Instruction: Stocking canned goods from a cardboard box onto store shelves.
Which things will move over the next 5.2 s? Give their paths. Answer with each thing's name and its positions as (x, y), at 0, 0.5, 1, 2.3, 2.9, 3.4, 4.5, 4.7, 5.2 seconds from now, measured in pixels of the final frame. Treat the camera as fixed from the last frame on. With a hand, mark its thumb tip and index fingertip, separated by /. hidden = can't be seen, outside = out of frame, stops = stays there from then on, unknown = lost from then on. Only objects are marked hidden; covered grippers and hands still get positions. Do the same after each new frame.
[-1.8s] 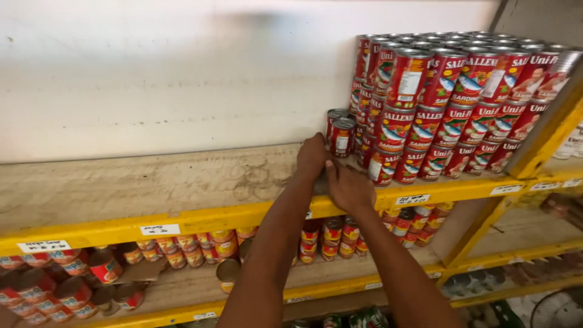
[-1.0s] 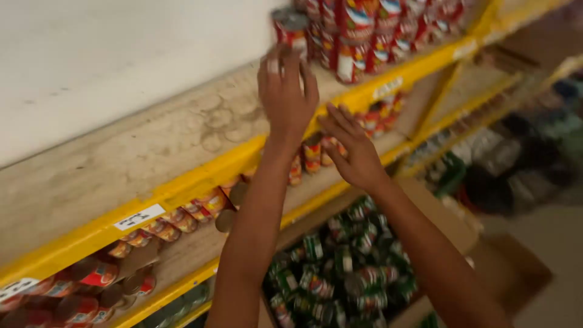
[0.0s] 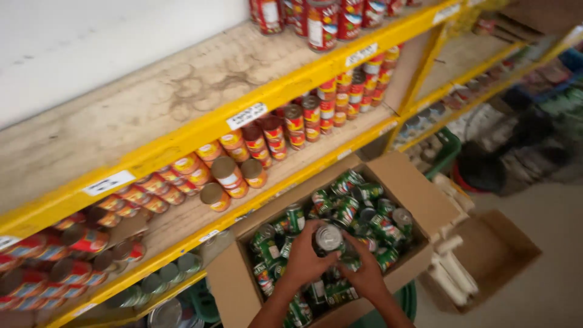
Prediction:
green Uni-Pak sardine can: (328, 241) (283, 134) (249, 26) (258, 9) stops
green Uni-Pak sardine can: hidden hidden hidden hidden (318, 228) (299, 211) (250, 47) (250, 51) (240, 40)
green Uni-Pak sardine can: hidden hidden hidden hidden (343, 244) (346, 220) (282, 35) (287, 33) (284, 30)
left hand: (338, 255)/(325, 225) (301, 154)/(264, 119) (263, 46)/(240, 28) (305, 174)/(294, 160) (325, 242)/(311, 214) (303, 221)/(292, 186) (261, 57)/(232, 25) (260, 62)/(236, 30) (249, 50)/(222, 28)
right hand: (338, 263)/(344, 232) (293, 154)/(312, 120) (263, 106)/(265, 67) (335, 221)/(336, 204) (353, 255)/(343, 232) (345, 229)/(350, 206) (267, 53)/(284, 22) (278, 53)/(297, 12) (269, 49)/(300, 11)

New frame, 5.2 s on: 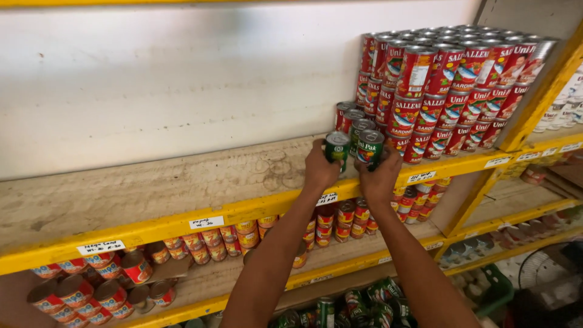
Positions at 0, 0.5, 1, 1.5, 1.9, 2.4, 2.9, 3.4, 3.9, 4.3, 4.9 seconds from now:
green Uni-Pak sardine can: (336, 151) (331, 134) (328, 119) (335, 116) stops
green Uni-Pak sardine can: hidden hidden hidden hidden hidden hidden outside outside outside outside (370, 318)
left hand: (341, 160)/(325, 141) (335, 141)/(323, 135) (325, 128)/(321, 126) (337, 134)/(325, 121) (344, 298)/(339, 281) outside outside outside outside outside outside/(354, 299)
right hand: (358, 163)/(390, 143) (366, 159)/(386, 159) (366, 157)/(385, 157) (373, 181)/(394, 174) outside/(391, 326) outside outside outside outside outside outside/(380, 312)

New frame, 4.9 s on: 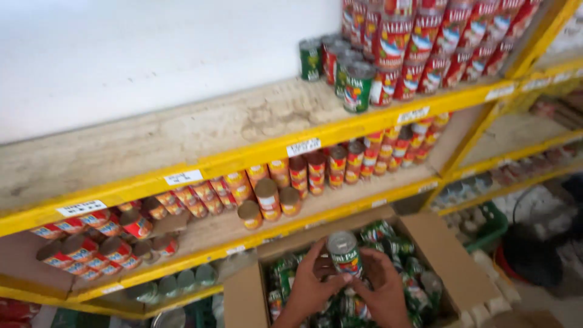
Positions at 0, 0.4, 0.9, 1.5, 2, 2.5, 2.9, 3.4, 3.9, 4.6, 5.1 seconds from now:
green Uni-Pak sardine can: (345, 256) (318, 159) (310, 83) (313, 57) (314, 55) (310, 62) stops
green Uni-Pak sardine can: hidden hidden hidden hidden hidden hidden hidden (319, 281) (320, 278) (335, 282) (338, 207)
left hand: (347, 275)/(333, 239) (332, 176)/(311, 140) (318, 93)/(300, 78) (314, 71)/(306, 65) (316, 72)/(313, 69) (319, 85)/(312, 72) (330, 168)/(328, 147) (330, 289)/(318, 259) (326, 301)/(306, 267) (340, 308)/(325, 264) (339, 230)/(320, 197)
right hand: (349, 277)/(360, 249) (328, 181)/(341, 151) (328, 107)/(326, 80) (322, 91)/(320, 65) (320, 91)/(317, 68) (321, 99)/(324, 75) (336, 191)/(335, 162) (352, 308)/(350, 282) (353, 304)/(355, 278) (341, 297)/(342, 280) (351, 226)/(351, 212)

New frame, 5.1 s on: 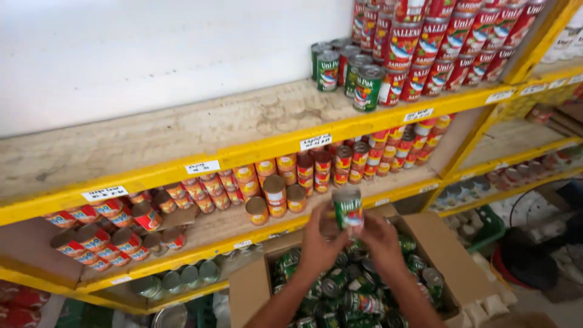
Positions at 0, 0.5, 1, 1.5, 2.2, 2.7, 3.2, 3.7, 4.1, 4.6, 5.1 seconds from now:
green Uni-Pak sardine can: (349, 210) (333, 100) (331, 87) (330, 83) (342, 87) stops
green Uni-Pak sardine can: hidden hidden hidden hidden hidden (359, 300) (367, 285) (366, 240) (357, 134) (345, 105) (348, 103)
left hand: (351, 231)/(332, 199) (336, 114)/(319, 89) (329, 103)/(323, 86) (326, 103)/(323, 83) (340, 161)/(345, 144) (360, 308)/(362, 288) (359, 297)/(352, 273) (353, 241)/(353, 230) (345, 144)/(343, 130) (339, 123)/(335, 103) (344, 127)/(342, 106)
right hand: (361, 229)/(360, 216) (342, 115)/(347, 99) (338, 110)/(340, 92) (333, 115)/(330, 98) (349, 173)/(345, 145) (364, 309)/(359, 292) (366, 298)/(371, 274) (377, 251)/(378, 232) (363, 149)/(375, 124) (350, 121)/(359, 101) (355, 127)/(360, 103)

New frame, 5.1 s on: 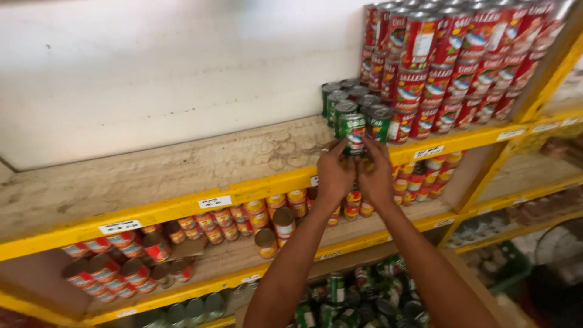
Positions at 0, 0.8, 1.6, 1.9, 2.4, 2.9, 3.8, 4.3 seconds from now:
green Uni-Pak sardine can: hidden hidden hidden outside outside (372, 313) (314, 148) (305, 132)
left hand: (348, 158)/(346, 138) (357, 158)/(357, 144) outside/(337, 325) outside outside (361, 326)/(357, 304) (311, 164)/(300, 136) (308, 148)/(293, 131)
right hand: (360, 158)/(364, 135) (358, 161)/(363, 144) outside outside outside outside/(380, 309) (319, 163)/(328, 140) (316, 150)/(317, 131)

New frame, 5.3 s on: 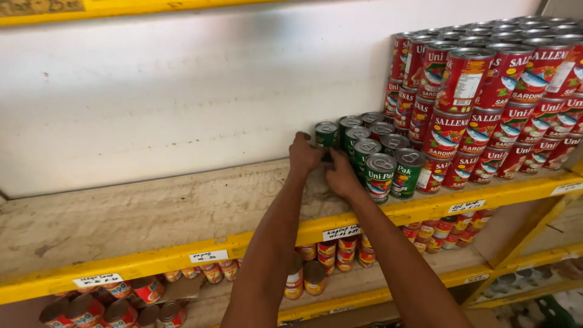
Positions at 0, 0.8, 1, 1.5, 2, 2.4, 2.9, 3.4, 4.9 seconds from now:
green Uni-Pak sardine can: hidden hidden hidden hidden hidden hidden outside outside (344, 149)
left hand: (326, 147)/(307, 137) (322, 152)/(316, 137) (323, 150)/(310, 135) (326, 149)/(318, 138) (328, 153)/(312, 134) (342, 239)/(336, 224) outside outside (340, 166)/(337, 155)
right hand: (328, 167)/(328, 147) (326, 169)/(331, 146) (325, 171)/(334, 143) (328, 172)/(330, 149) (330, 173)/(333, 148) (347, 269)/(349, 244) outside outside (347, 172)/(349, 150)

